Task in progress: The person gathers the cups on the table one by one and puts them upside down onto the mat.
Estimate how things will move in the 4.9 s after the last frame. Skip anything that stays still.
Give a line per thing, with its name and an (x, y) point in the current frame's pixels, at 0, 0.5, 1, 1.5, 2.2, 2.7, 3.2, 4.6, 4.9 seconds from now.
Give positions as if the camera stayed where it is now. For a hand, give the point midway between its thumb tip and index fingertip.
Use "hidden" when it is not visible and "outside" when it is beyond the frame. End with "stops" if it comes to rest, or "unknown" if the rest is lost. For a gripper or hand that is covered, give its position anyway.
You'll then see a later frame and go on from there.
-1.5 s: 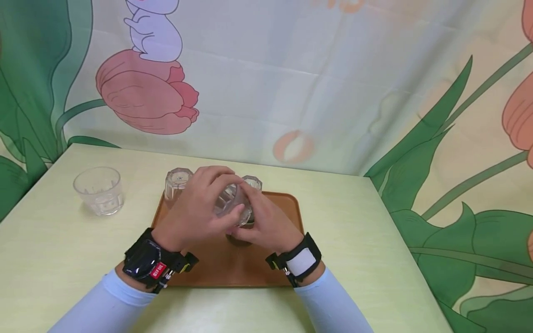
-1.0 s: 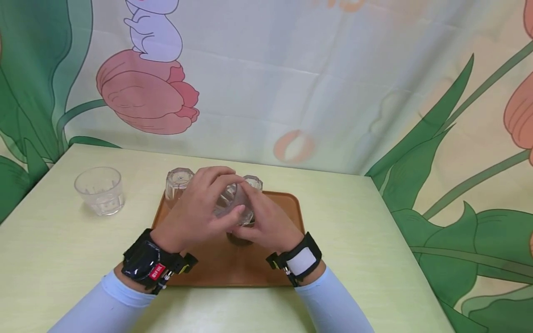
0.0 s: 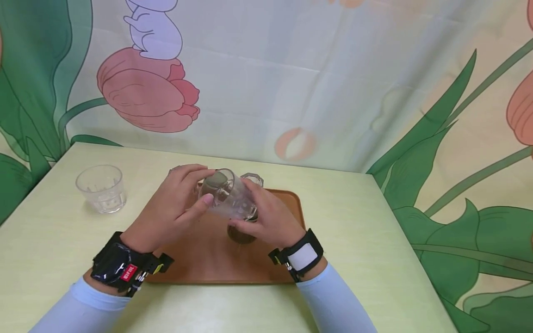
left hand: (214, 184) (193, 183) (176, 194) (172, 200) (172, 206) stops
right hand: (232, 197) (234, 196) (234, 196) (234, 197) (235, 197) (234, 197) (233, 198) (224, 194) (220, 194)

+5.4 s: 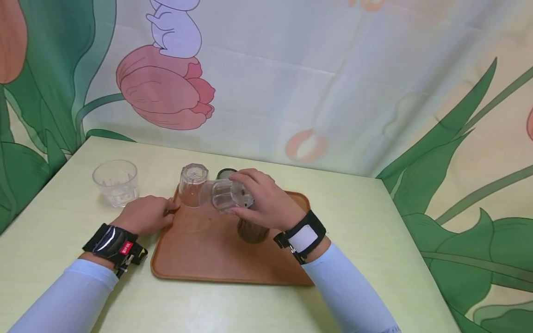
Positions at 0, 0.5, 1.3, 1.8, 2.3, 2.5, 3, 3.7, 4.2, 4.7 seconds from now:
clear faceted cup: (227, 196) (222, 199) (223, 211) stops
right hand: (229, 192) (222, 192) (218, 198) (216, 201) (214, 203) (215, 204) (218, 199) (234, 193) (245, 185) (248, 185)

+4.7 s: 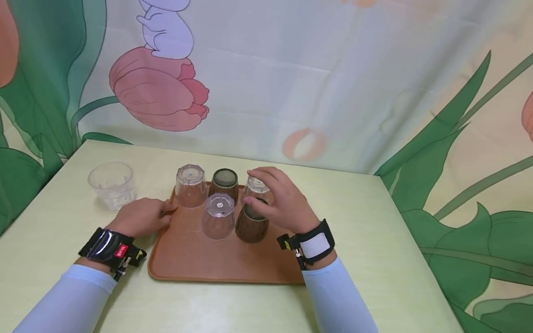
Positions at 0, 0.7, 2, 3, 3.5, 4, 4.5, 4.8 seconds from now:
left hand: (181, 206) (184, 198) (219, 180) (219, 181) unknown

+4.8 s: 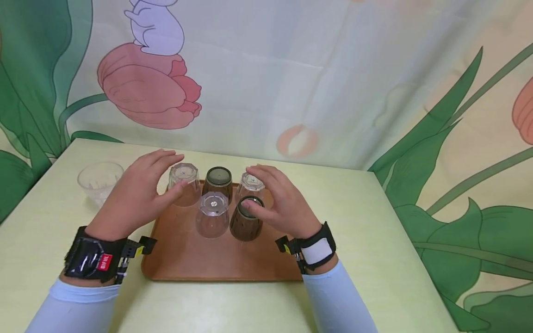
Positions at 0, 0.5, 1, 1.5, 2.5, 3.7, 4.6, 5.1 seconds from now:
wide clear faceted cup: (101, 183) (101, 183) (101, 183) (101, 183) (101, 183) (113, 185) (115, 187) (120, 184)
left hand: (189, 170) (179, 168) (168, 166) (152, 170) (139, 172) (135, 170) stops

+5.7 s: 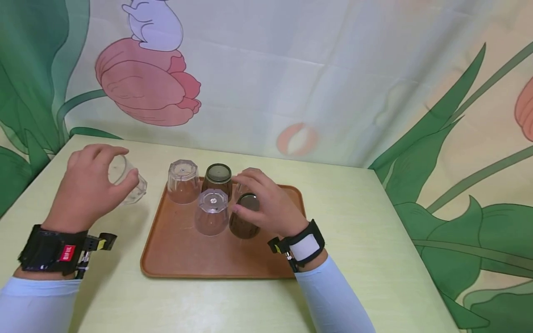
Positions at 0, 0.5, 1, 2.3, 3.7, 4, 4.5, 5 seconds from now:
wide clear faceted cup: (125, 179) (134, 182) (145, 184) (199, 190) (214, 197) (214, 196) (212, 188) (213, 187)
left hand: (139, 163) (145, 164) (156, 166) (195, 173) (211, 180) (212, 179) (188, 172) (171, 183)
right hand: (230, 190) (229, 192) (228, 193) (226, 195) (221, 197) (221, 197) (225, 193) (227, 192)

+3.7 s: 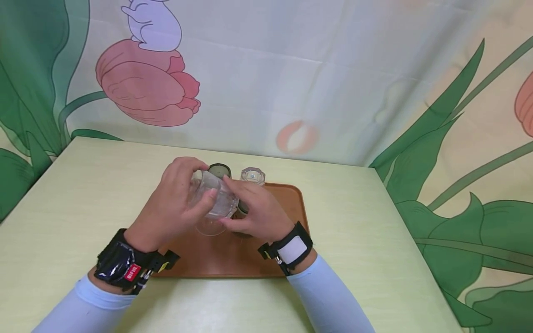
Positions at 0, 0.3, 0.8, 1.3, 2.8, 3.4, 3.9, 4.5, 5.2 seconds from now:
wide clear faceted cup: (213, 196) (214, 196) (212, 187) (213, 186) (214, 188) (205, 188) (196, 188) (184, 190) (179, 189)
left hand: (211, 179) (211, 178) (188, 171) (171, 183) (175, 201) (174, 203) (174, 204) (171, 207) (170, 208)
right hand: (221, 197) (221, 196) (225, 193) (227, 191) (227, 191) (218, 188) (208, 187) (193, 185) (183, 179)

